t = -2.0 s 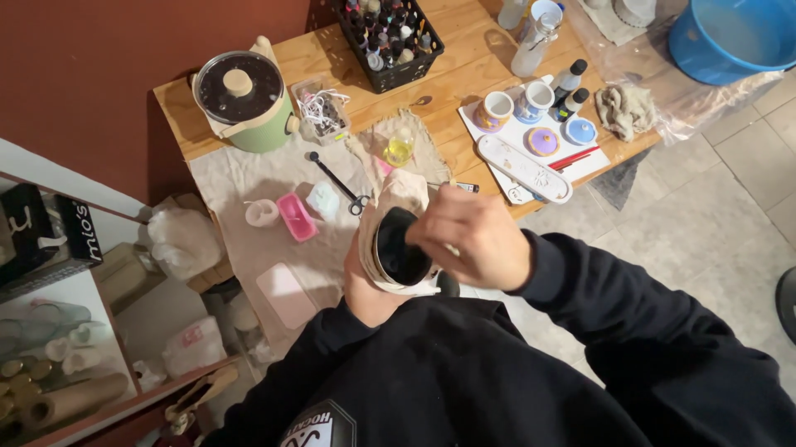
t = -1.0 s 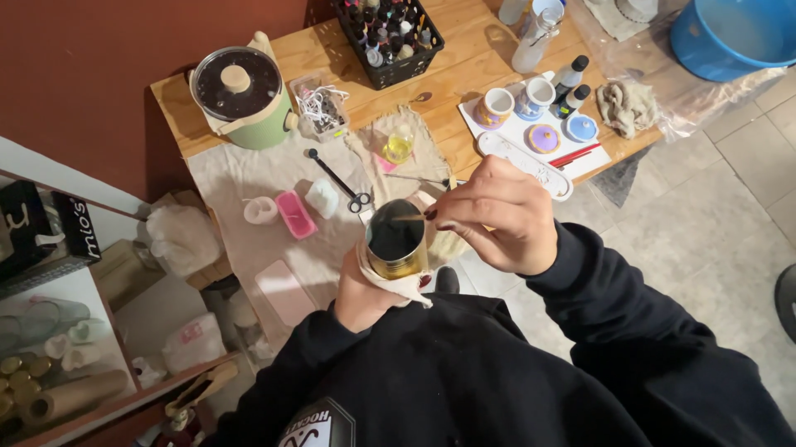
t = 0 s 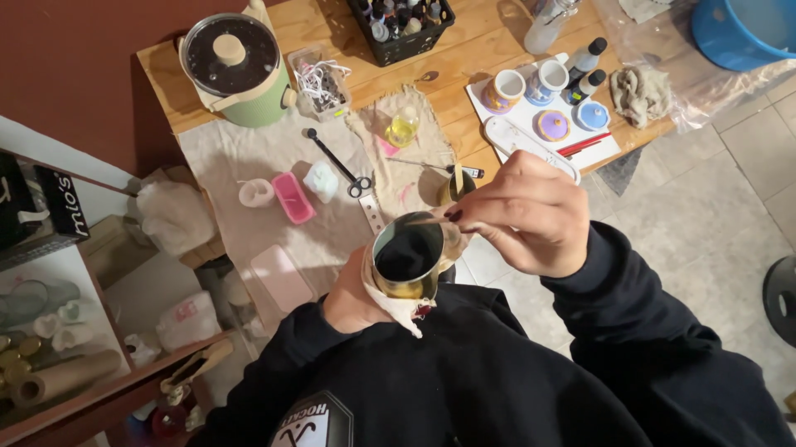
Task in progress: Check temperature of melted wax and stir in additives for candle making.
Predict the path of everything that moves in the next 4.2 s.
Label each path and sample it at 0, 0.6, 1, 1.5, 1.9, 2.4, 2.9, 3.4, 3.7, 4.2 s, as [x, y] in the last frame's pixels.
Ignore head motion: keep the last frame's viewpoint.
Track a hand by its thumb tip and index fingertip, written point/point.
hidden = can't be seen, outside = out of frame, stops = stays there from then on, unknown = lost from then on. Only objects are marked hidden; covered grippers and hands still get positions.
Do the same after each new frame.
thin stirring stick: [424, 221] [422, 226] [415, 238] [434, 216] [431, 221] [428, 225] [418, 236] [415, 237] stops
left hand: [421, 316]/[419, 245] [425, 316]/[422, 240] [429, 314]/[425, 235] [435, 310]/[419, 215] [434, 313]/[425, 218] [432, 316]/[421, 220] [424, 326]/[422, 235] [425, 322]/[421, 234] [419, 326]/[418, 228] [425, 327]/[425, 236]
right hand: [464, 217]/[462, 217] [455, 228]/[455, 218] [442, 229]/[441, 226] [463, 212]/[469, 204] [457, 220]/[461, 215] [460, 217]/[460, 212] [462, 226]/[450, 225] [458, 225]/[446, 220] [454, 227]/[445, 223] [452, 235]/[438, 232]

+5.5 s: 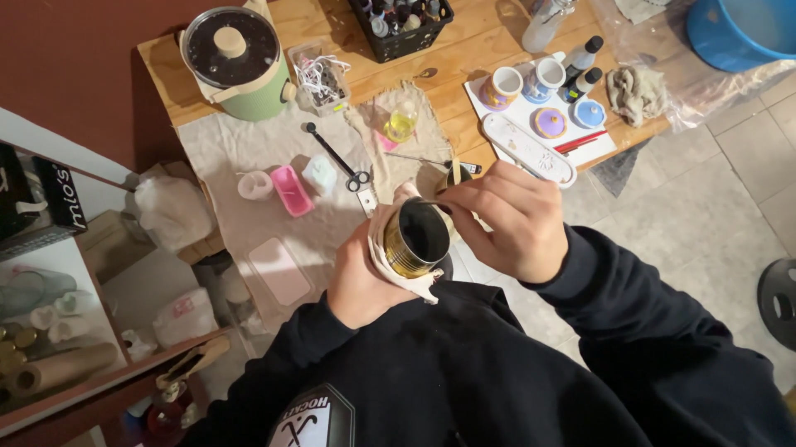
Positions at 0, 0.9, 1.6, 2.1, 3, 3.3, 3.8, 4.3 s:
thin stirring stick: [427, 202] [440, 213] [445, 210] [448, 219] [431, 219] [437, 239] [457, 207] hidden
left hand: [439, 275]/[414, 216] [440, 267]/[410, 214] [436, 265]/[402, 216] [445, 259]/[419, 212] [440, 264]/[407, 211] [439, 264]/[404, 210] [440, 270]/[403, 211] [441, 274]/[404, 214]
right hand: [453, 200]/[448, 193] [468, 208]/[467, 202] [471, 204]/[469, 203] [466, 210]/[463, 209] [460, 214]/[459, 210] [455, 228]/[451, 229] [469, 198]/[470, 190] [468, 194]/[463, 189]

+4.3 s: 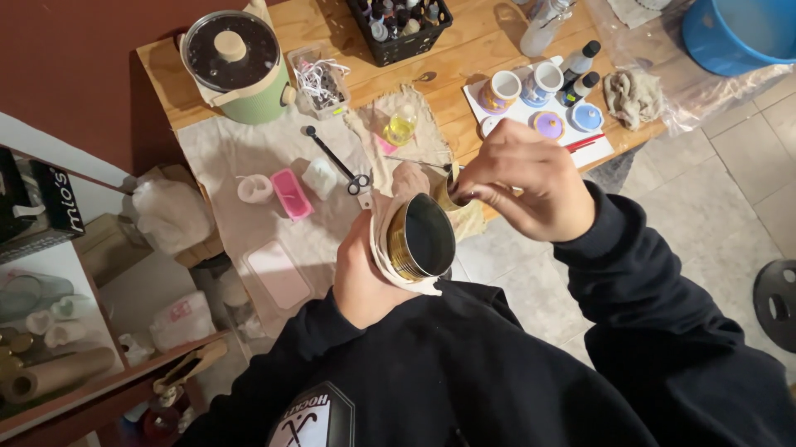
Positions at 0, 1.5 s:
white cloth rag: [379, 245] [393, 202]
left hand: [441, 272]/[405, 212] [458, 244]/[425, 211]
right hand: [468, 192]/[464, 187] [430, 232]/[422, 230]

